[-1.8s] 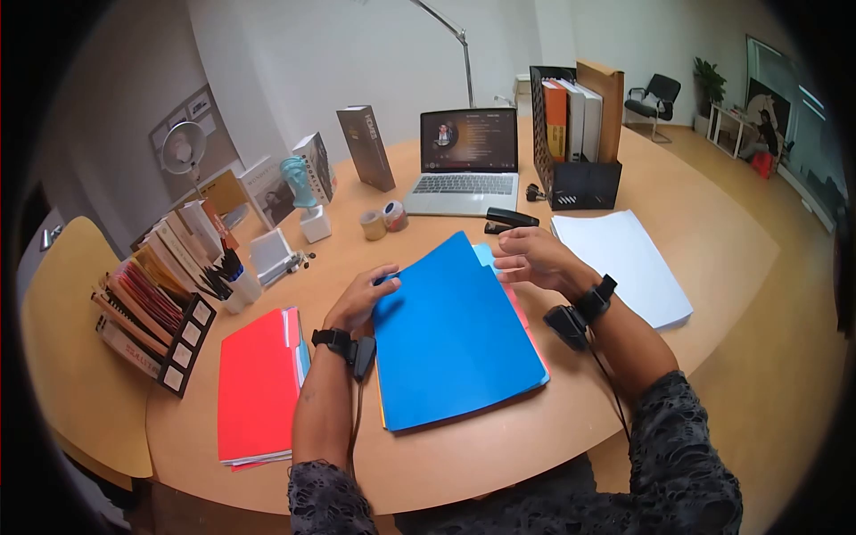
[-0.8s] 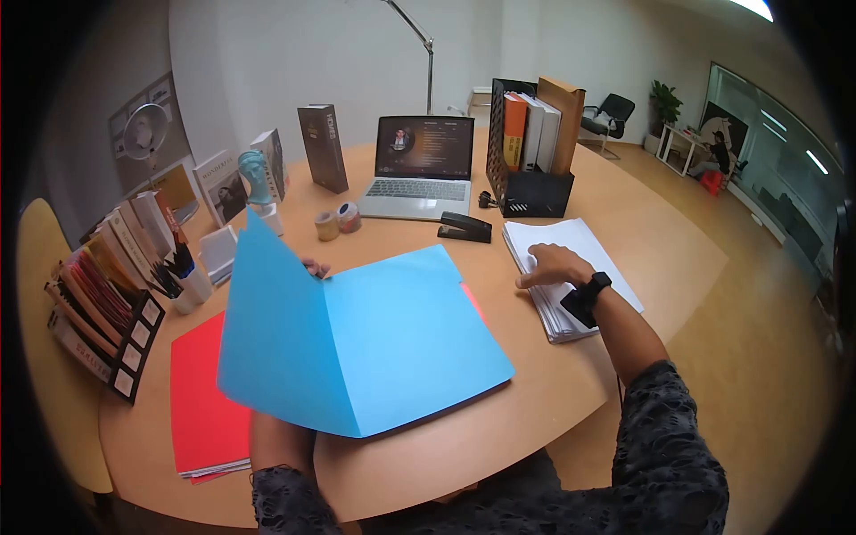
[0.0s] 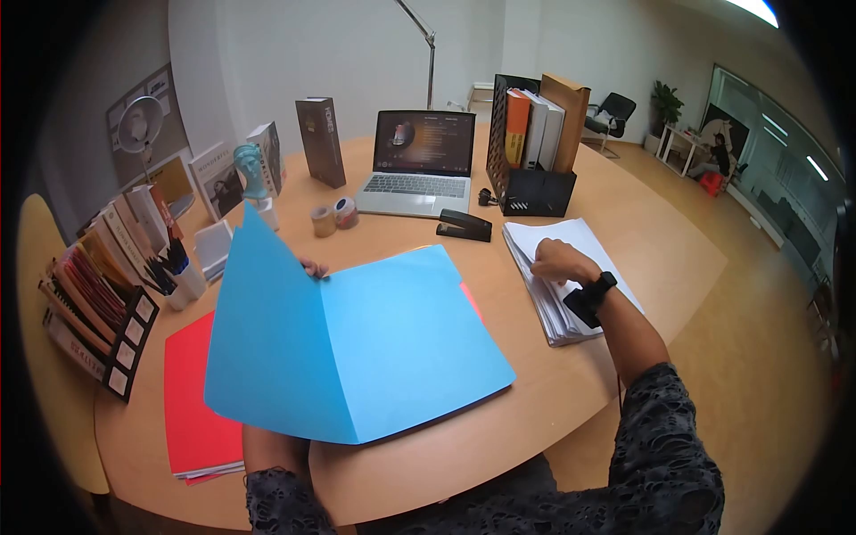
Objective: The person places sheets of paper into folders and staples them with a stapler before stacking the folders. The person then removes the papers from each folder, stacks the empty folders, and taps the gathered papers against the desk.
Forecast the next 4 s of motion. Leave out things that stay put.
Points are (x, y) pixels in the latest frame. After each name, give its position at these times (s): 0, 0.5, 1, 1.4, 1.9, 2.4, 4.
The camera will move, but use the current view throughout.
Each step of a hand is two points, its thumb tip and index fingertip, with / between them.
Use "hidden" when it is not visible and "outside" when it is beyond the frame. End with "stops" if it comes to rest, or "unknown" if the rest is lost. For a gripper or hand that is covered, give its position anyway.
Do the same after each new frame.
white paper sheets: hidden hidden (560, 268) (562, 271) (559, 273) (562, 272) (534, 203)
right hand: (543, 269)/(550, 271) (528, 283)/(542, 271) (541, 265)/(549, 269) (539, 273)/(548, 271) (549, 268)/(533, 246) (527, 279)/(543, 269) (551, 170)/(544, 176)

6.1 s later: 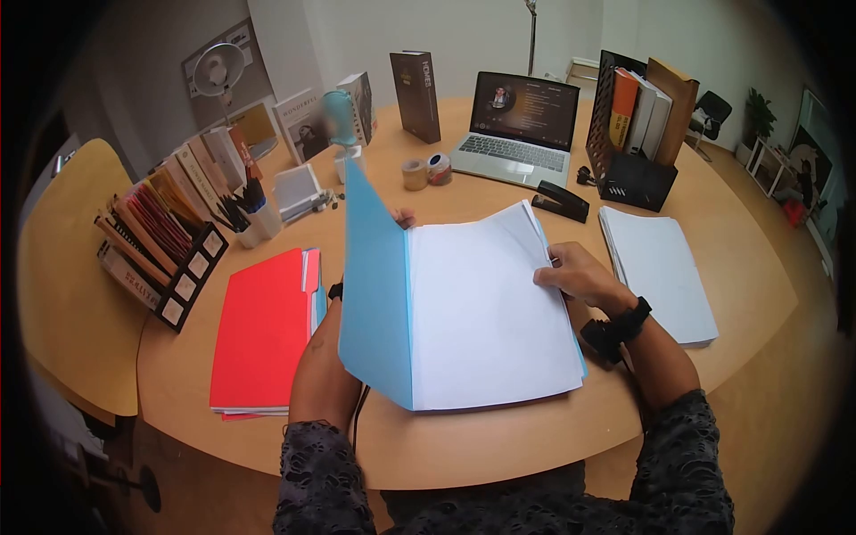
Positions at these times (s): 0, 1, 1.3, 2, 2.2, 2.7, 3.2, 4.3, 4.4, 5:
blue folder: (377, 301) (397, 301) (393, 300) (392, 299) (390, 298) (379, 292) (383, 289) (402, 256) (411, 261) (412, 266)
black stapler: (560, 202) (560, 202) (560, 202) (560, 202) (560, 202) (560, 202) (544, 198) (464, 217) (464, 220) (457, 232)
right hand: (541, 277)/(546, 273) (539, 267)/(543, 278) (542, 265)/(548, 274) (546, 269)/(557, 276) (545, 267)/(555, 273) (563, 221)/(572, 231) (546, 197)/(545, 189) (481, 214)/(454, 209) (479, 214)/(451, 210) (470, 230)/(452, 224)

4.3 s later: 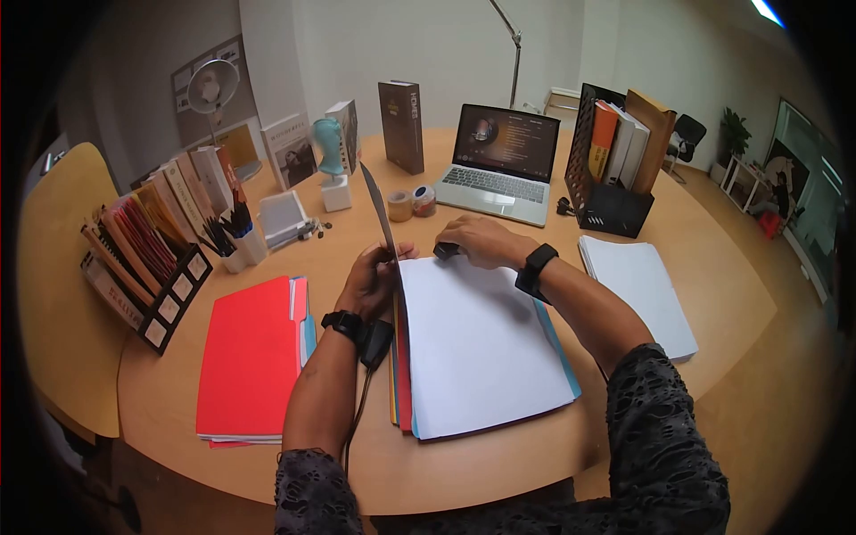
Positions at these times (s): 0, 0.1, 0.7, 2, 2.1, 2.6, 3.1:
blue folder: (396, 288) (405, 292) (405, 296) (506, 326) (421, 321) (241, 357) (248, 365)
red folder: hidden hidden (398, 399) (398, 399) (398, 399) (398, 399) (468, 342)
black stapler: (452, 249) (452, 252) (445, 264) (560, 238) stops
left hand: (391, 245)/(400, 247) (392, 244)/(401, 246) (392, 247)/(400, 247) (400, 280)/(406, 271) (337, 287)/(348, 270) (190, 339)/(195, 324) (425, 294)/(419, 263)
right hand: (467, 246)/(442, 241) (466, 246)/(439, 242) (457, 261)/(439, 256) (543, 271)/(535, 258) (541, 278)/(534, 266) (535, 287)/(527, 278) (544, 271)/(541, 262)

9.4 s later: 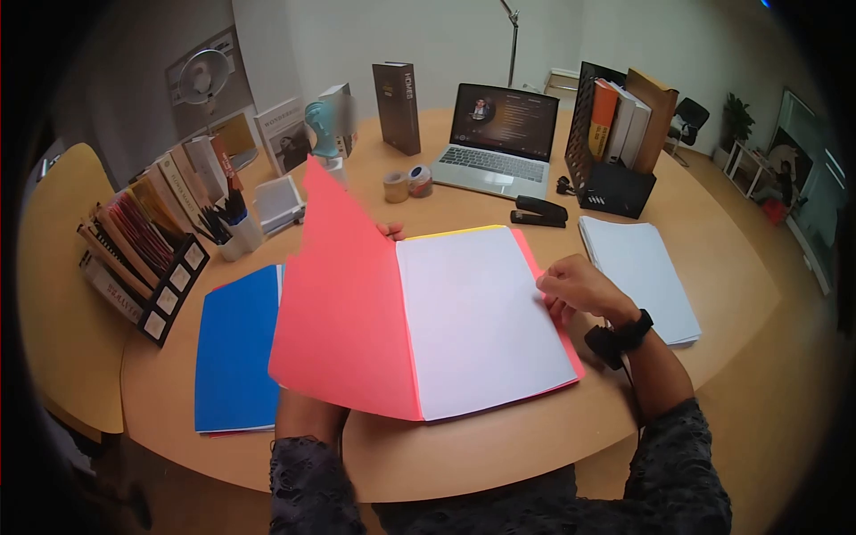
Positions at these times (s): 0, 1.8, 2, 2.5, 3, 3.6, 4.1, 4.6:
red folder: (364, 314) (364, 309) (364, 311) (389, 300) (370, 304) (418, 285) (493, 319) (506, 303)
black stapler: (539, 213) (452, 218) (450, 220) (444, 236) (445, 232) (505, 207) (513, 206) (513, 206)
left hand: (386, 229)/(397, 227) (383, 225)/(395, 223) (377, 226)/(390, 222) (390, 223)/(400, 230) (391, 223)/(401, 232) (396, 219)/(401, 228) (396, 225)/(399, 220) (402, 235)/(407, 235)
right hand: (542, 282)/(548, 295) (468, 217)/(453, 208) (466, 219)/(448, 212) (457, 237)/(440, 230) (457, 233)/(444, 227) (530, 203)/(531, 179) (530, 224)/(537, 205) (532, 223)/(521, 219)

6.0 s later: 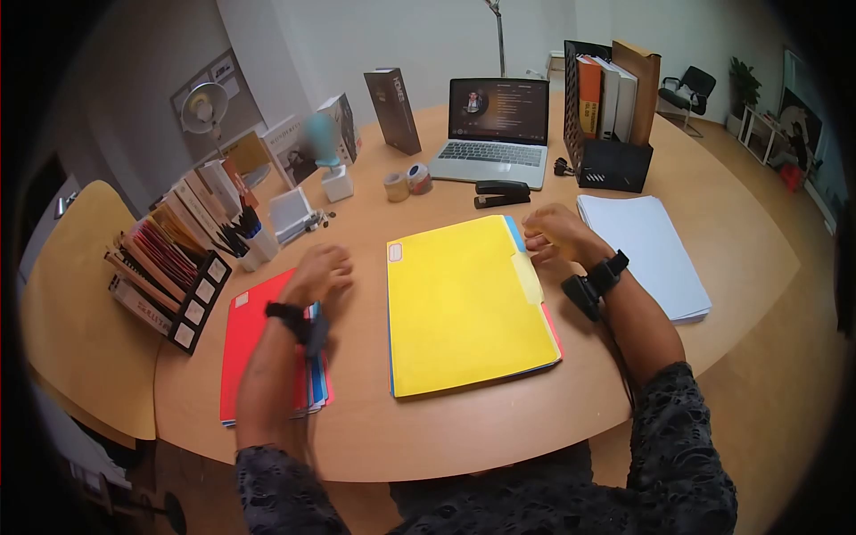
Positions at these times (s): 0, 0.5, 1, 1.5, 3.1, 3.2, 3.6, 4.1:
white paper sheets: hidden hidden hidden hidden (637, 250) (637, 250) (637, 248) (585, 169)
left hand: (344, 249)/(349, 256) (398, 254)/(403, 242) (396, 251)/(405, 242) (414, 251)/(422, 241) unknown
right hand: (526, 219)/(523, 226) (522, 231)/(522, 247) (526, 229)/(525, 242) (509, 233)/(516, 237) (613, 265)/(618, 245) (614, 264)/(618, 245) (618, 251)/(620, 245) (607, 146)/(596, 144)

